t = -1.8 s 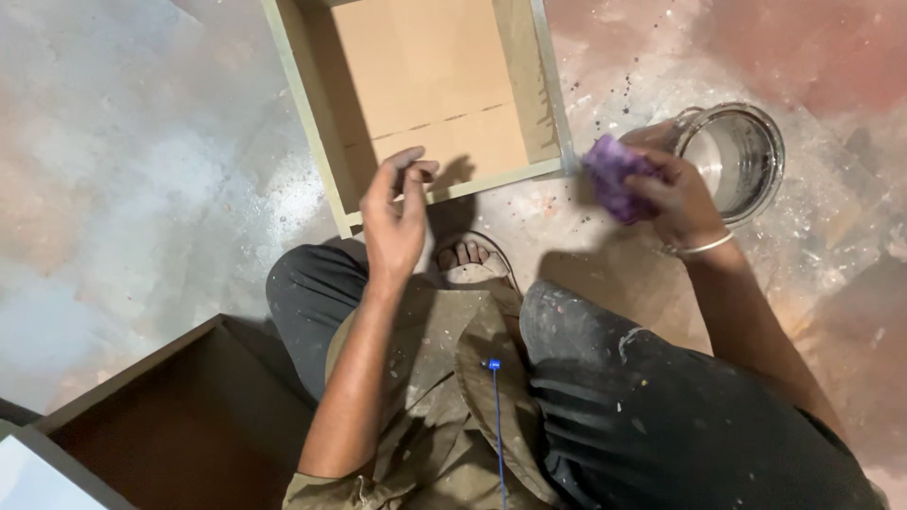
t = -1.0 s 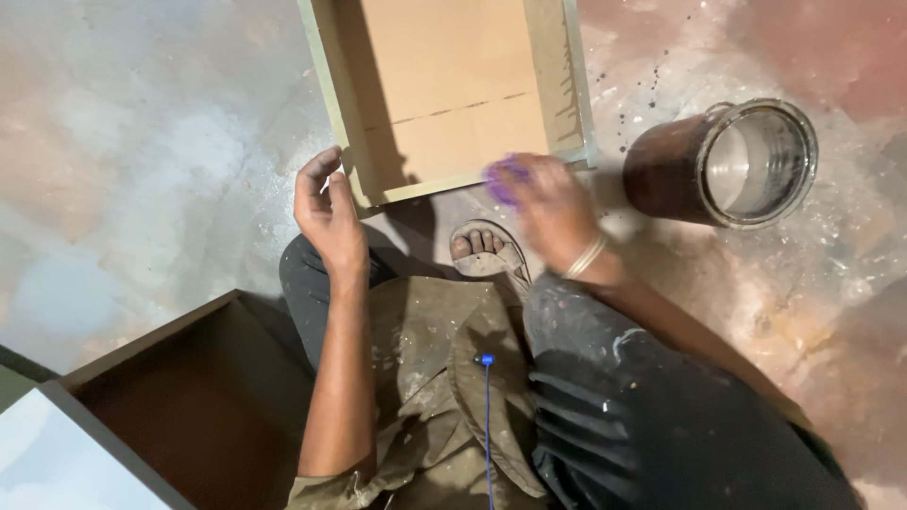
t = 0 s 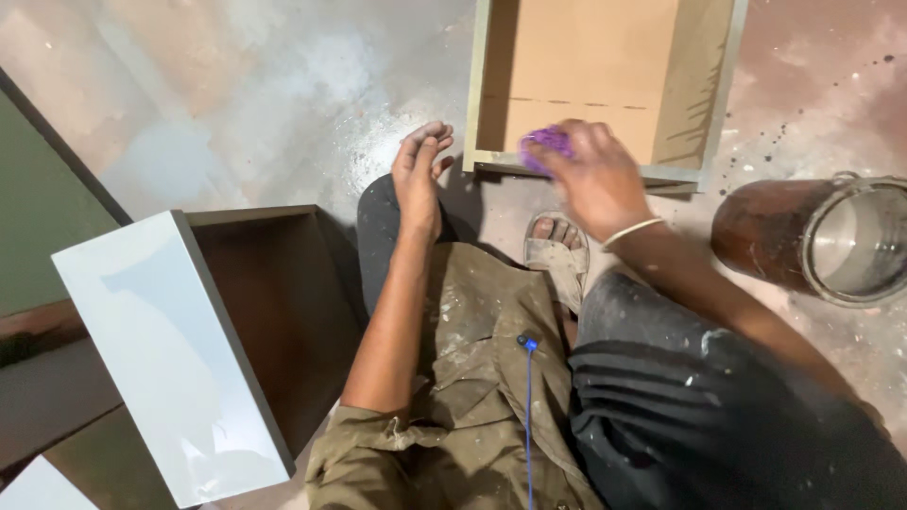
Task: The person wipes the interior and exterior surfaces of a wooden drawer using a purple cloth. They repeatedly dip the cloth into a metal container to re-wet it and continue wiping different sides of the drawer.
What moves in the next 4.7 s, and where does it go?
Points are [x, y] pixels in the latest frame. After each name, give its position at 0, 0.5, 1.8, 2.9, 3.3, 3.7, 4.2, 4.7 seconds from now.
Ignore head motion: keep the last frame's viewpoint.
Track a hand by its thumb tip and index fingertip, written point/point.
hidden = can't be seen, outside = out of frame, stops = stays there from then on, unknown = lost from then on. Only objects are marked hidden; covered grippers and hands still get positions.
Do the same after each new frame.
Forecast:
purple cloth: [546, 147] [477, 164] [485, 108] outside outside outside outside outside
left hand: [431, 140]/[438, 128] [403, 138]/[434, 124] [405, 108]/[439, 101] [429, 93]/[448, 87] [447, 71]/[461, 65] [477, 59]/[476, 53] [516, 78]/[495, 45] [521, 87]/[496, 40]
right hand: [555, 182]/[524, 150] [511, 185]/[473, 166] [510, 113]/[464, 94] outside outside outside outside outside

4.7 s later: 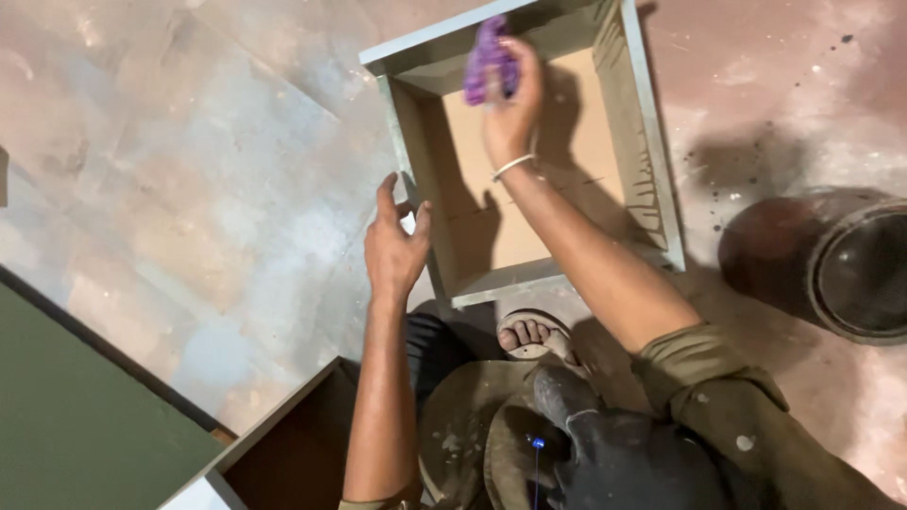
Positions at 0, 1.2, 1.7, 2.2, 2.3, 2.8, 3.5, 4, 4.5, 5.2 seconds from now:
purple cloth: [489, 62] [860, 224] [861, 270] [870, 254] [739, 203] [443, 118] [484, 254] [487, 256] [516, 257] [645, 221]
left hand: [426, 210]/[390, 178] [398, 220]/[369, 200] [441, 235]/[402, 208] [433, 214]/[401, 190] [435, 208]/[403, 184] [428, 206]/[398, 183] [412, 195]/[388, 174] [415, 192]/[389, 169] [422, 193]/[379, 159] [418, 193]/[372, 161]
right hand: [503, 61]/[520, 39] [860, 224]/[856, 200] [886, 274]/[861, 237] [902, 260]/[863, 220] [774, 214]/[746, 172] [447, 145]/[446, 141] [510, 254]/[507, 253] [513, 263]/[515, 261] [534, 255]/[538, 253] [635, 220]/[632, 212]

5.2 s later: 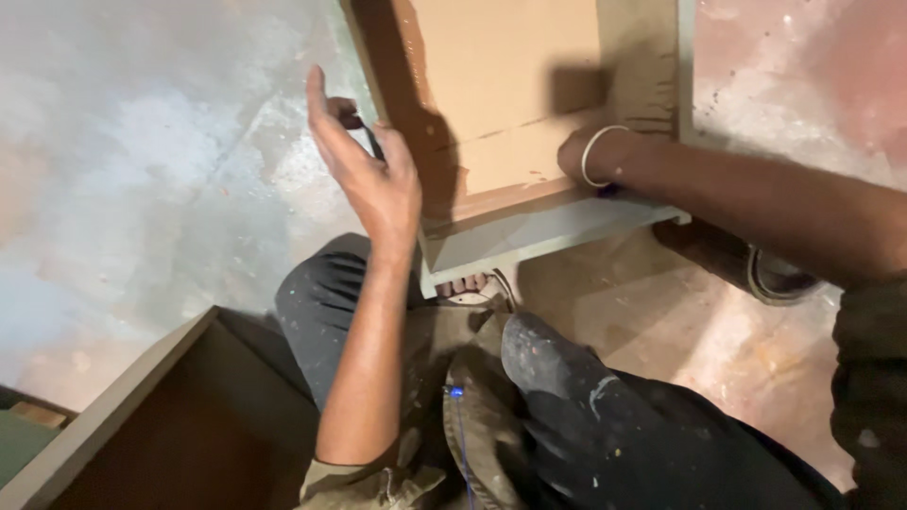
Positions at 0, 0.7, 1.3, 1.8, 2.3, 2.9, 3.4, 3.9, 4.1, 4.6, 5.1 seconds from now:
purple cloth: [607, 188] [687, 201] [768, 185] [840, 250] [729, 141] hidden hidden outside outside outside outside
left hand: [376, 131]/[312, 71] [387, 130]/[323, 77] [442, 138]/[415, 79] [451, 132]/[433, 73] [414, 119]/[399, 71] [403, 104]/[391, 56] [403, 90]/[400, 48] [408, 90]/[411, 51] [407, 90]/[409, 50] [389, 92]/[373, 31] [359, 97]/[331, 22]
right hand: [598, 187]/[593, 176] [699, 208]/[702, 208] [764, 206]/[771, 187] [865, 258]/[843, 227] [733, 162]/[733, 103] [575, 46]/outside [555, 59]/[552, 18] [569, 18]/outside [546, 28]/outside [485, 0]/outside outside

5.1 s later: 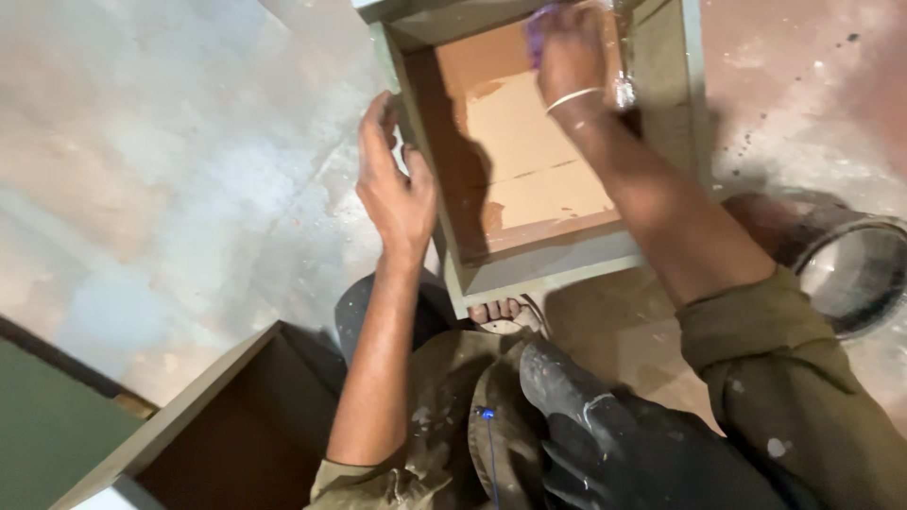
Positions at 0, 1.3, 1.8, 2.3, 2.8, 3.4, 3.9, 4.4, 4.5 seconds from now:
purple cloth: [543, 33] [427, 72] [438, 187] [446, 231] [464, 262] [492, 283] [484, 277] [491, 270] [509, 253]
left hand: [400, 151]/[380, 95] [407, 169]/[376, 110] [400, 175]/[383, 120] [406, 191]/[392, 138] [402, 178]/[386, 134] [425, 178]/[403, 126] stops
right hand: [542, 51]/[532, 25] [437, 94]/[427, 58] [460, 205]/[446, 161] [459, 231]/[447, 215] [470, 268]/[472, 259] [545, 306]/[488, 288] [520, 285]/[488, 278] [513, 272]/[489, 269] [525, 263]/[498, 261]

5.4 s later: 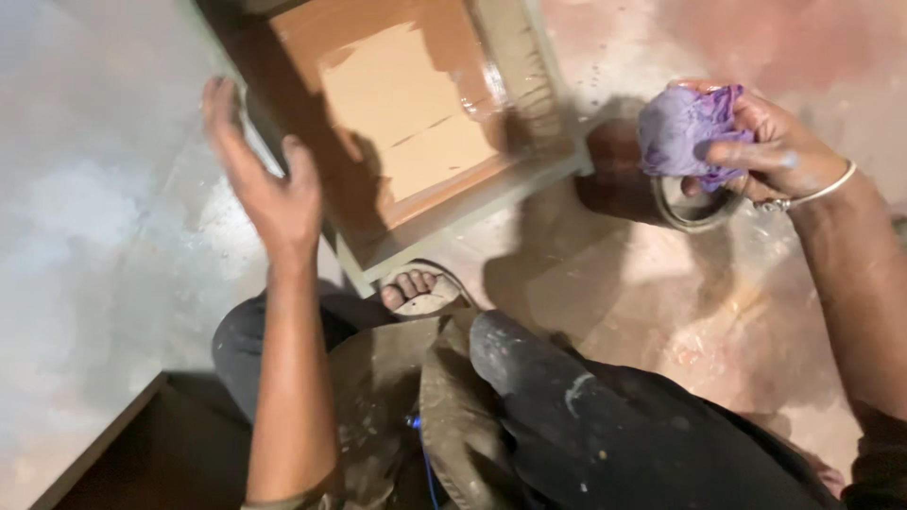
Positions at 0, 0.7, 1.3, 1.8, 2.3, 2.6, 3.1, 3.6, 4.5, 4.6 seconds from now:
purple cloth: [692, 135] [665, 165] [653, 138] [592, 134] [587, 137] [575, 135] [599, 137] [616, 142] [648, 143] [670, 143]
left hand: [284, 153]/[234, 88] [508, 186]/[512, 127] [527, 176]/[533, 133] [571, 202]/[592, 164] [562, 205]/[583, 167] [569, 213]/[589, 177] [567, 215]/[588, 182] [574, 214]/[592, 179] [570, 212]/[584, 175] [565, 208]/[578, 172]
right hand: [714, 147]/[674, 112] [659, 145]/[643, 145] [645, 155]/[641, 141] [596, 160]/[593, 158] [588, 158]/[587, 135] [572, 156]/[567, 142] [588, 159]/[583, 141] [607, 157]/[607, 138] [634, 150]/[638, 111] [663, 145]/[663, 113]

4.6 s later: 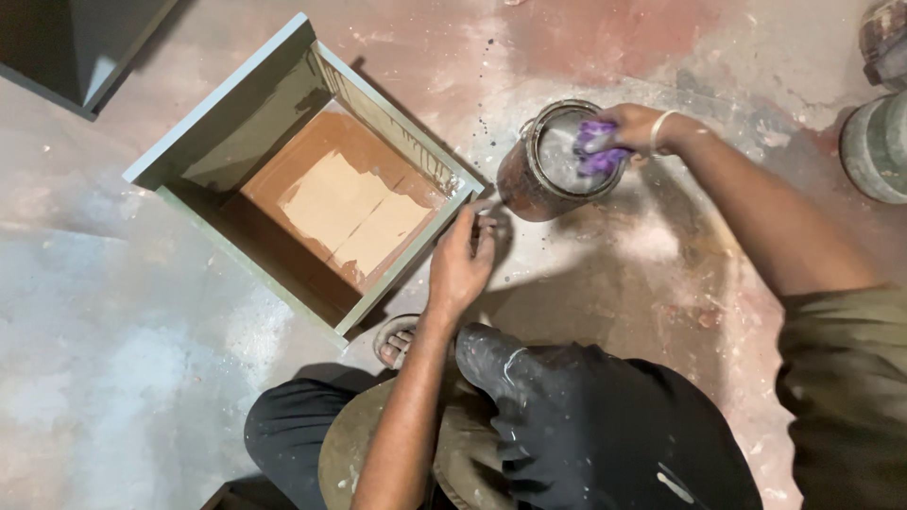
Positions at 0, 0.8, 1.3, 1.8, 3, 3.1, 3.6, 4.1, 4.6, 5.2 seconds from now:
purple cloth: [599, 147] [559, 163] [612, 151] [383, 133] [190, 115] [188, 95] [271, 139] [194, 90] [214, 99] [208, 144]
left hand: [489, 233]/[486, 202] [486, 228]/[483, 201] [490, 213]/[490, 183] [366, 151]/[361, 147] [159, 192]/[95, 168] [216, 169]/[149, 148] [186, 95]/[224, 106] [182, 81]/[184, 59] [146, 105]/[60, 52] [55, 126]/outside
right hand: [589, 152]/[584, 128] [565, 168]/[550, 153] [624, 151]/[605, 124] [396, 156]/[397, 110] [110, 8]/[116, 12] [121, 19]/[111, 2] [285, 115]/[258, 62] [269, 110]/[263, 98] [260, 19]/[264, 28] [294, 41]/[288, 36]

